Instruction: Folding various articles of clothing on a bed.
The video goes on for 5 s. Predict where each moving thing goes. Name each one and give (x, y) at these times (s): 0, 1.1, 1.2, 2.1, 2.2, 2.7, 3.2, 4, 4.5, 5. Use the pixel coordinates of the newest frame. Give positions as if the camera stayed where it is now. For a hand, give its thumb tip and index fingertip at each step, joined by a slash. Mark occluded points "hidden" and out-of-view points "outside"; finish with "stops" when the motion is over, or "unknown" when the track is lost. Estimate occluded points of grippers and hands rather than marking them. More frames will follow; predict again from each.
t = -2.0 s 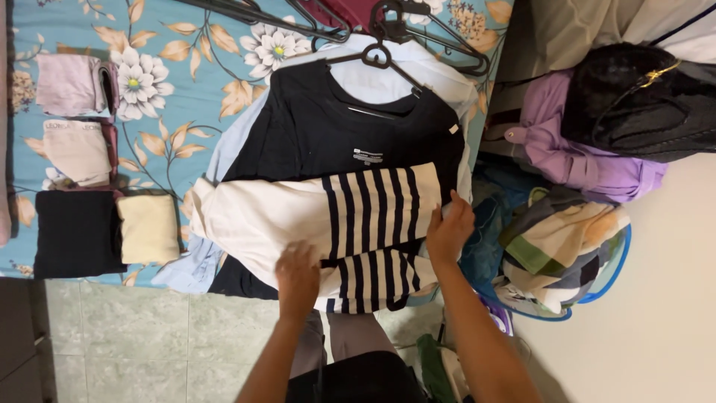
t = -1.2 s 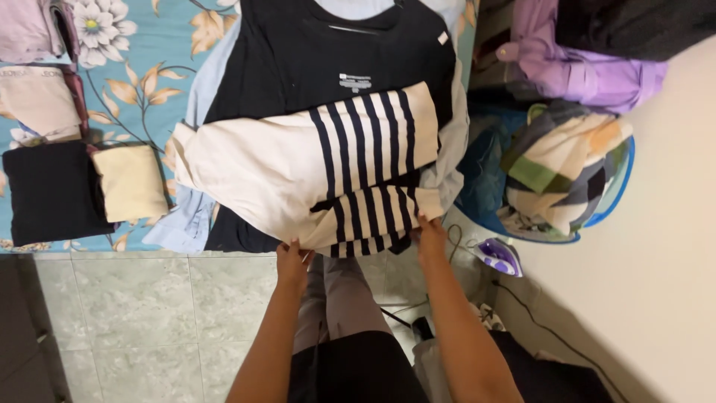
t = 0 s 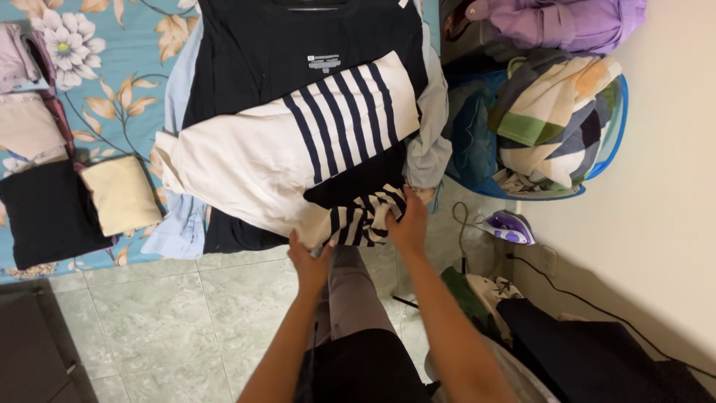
cream and navy striped sweater: (293, 151) (299, 156) (300, 157) (299, 157) (301, 158) (297, 160) (295, 161) (300, 160) (299, 154) (303, 139)
left hand: (328, 242)/(295, 233) (314, 229)/(293, 229) (313, 229)/(294, 230) (298, 234)/(292, 236) (295, 231)/(290, 235) (291, 232)/(289, 235) (290, 237)/(286, 240) (275, 230)/(262, 235) (251, 190)/(242, 179) (281, 158)/(257, 145)
right hand: (394, 208)/(404, 190) (442, 193)/(448, 191) (455, 191)/(460, 191) (401, 212)/(410, 203) (408, 209)/(413, 207) (438, 211)/(450, 210) (438, 211)/(446, 206) (420, 209)/(436, 205) (445, 170)/(440, 162) (418, 125)/(439, 109)

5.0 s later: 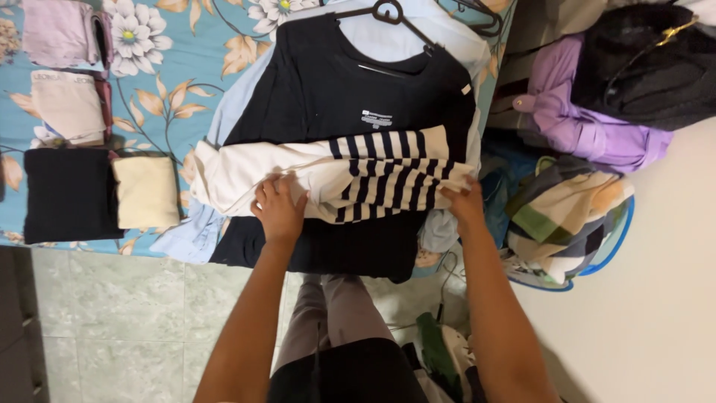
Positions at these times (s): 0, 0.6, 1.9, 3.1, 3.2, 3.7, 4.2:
left hand: (308, 193)/(289, 175) (306, 194)/(300, 191) (338, 205)/(326, 188) (316, 211)/(301, 197) (310, 202)/(298, 194) (296, 186)/(288, 174) (292, 187)/(286, 183)
right hand: (448, 189)/(470, 177) (487, 189)/(492, 180) (457, 176)/(455, 162) (464, 179)/(479, 171) (461, 174)/(472, 171) (458, 179)/(475, 172) (465, 165)/(474, 158)

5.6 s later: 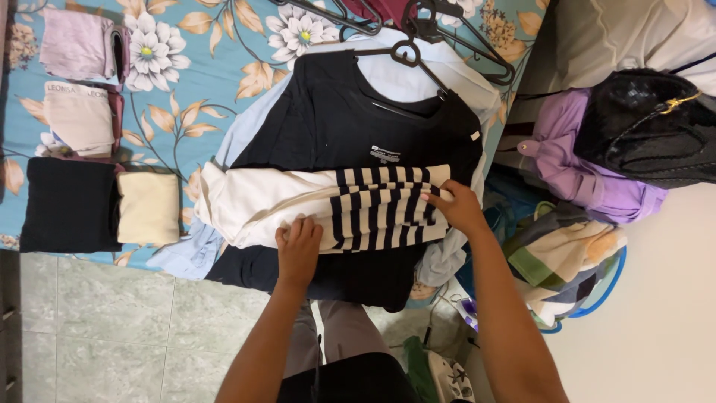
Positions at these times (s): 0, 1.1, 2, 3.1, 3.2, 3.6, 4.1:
cream and navy striped sweater: (330, 208) (324, 207) (257, 222) (248, 213) (248, 213) (242, 215) (243, 216)
left hand: (314, 236)/(316, 229) (343, 229)/(326, 194) (202, 207)/(242, 205) (187, 203)/(190, 205) (187, 201)/(186, 202) (179, 202)/(169, 193) (256, 231)/(228, 190)
right hand: (423, 198)/(439, 197) (417, 206)/(426, 192) (205, 258)/(219, 205) (275, 219)/(320, 205) (273, 220)/(318, 208) (276, 220)/(314, 208) (273, 222)/(294, 208)

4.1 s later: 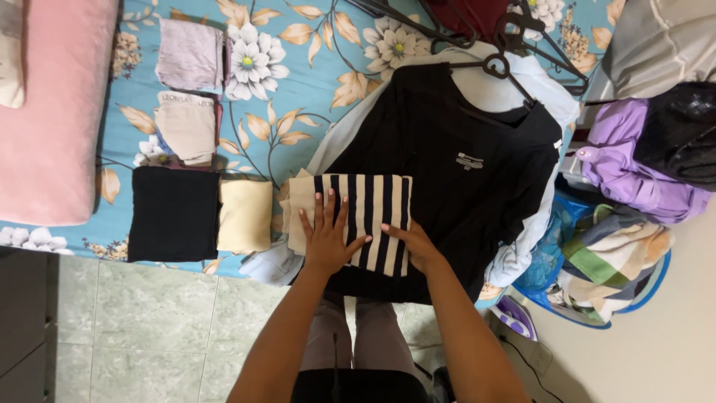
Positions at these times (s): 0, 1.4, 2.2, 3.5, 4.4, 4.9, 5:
cream and navy striped sweater: (350, 222) (340, 273) (335, 245) (287, 84) (275, 81) (271, 77) (261, 70)
left hand: (367, 236)/(343, 196) (294, 261)/(316, 245) (275, 224)/(307, 212) (278, 112)/(233, 76) (275, 120)/(257, 59) (251, 124)/(233, 74) (214, 132)/(179, 95)
right hand: (383, 227)/(390, 213) (334, 276)/(367, 236) (327, 240)/(332, 220) (268, 68)/(303, 60) (256, 62)/(257, 36) (256, 71)/(266, 41) (240, 86)/(254, 55)

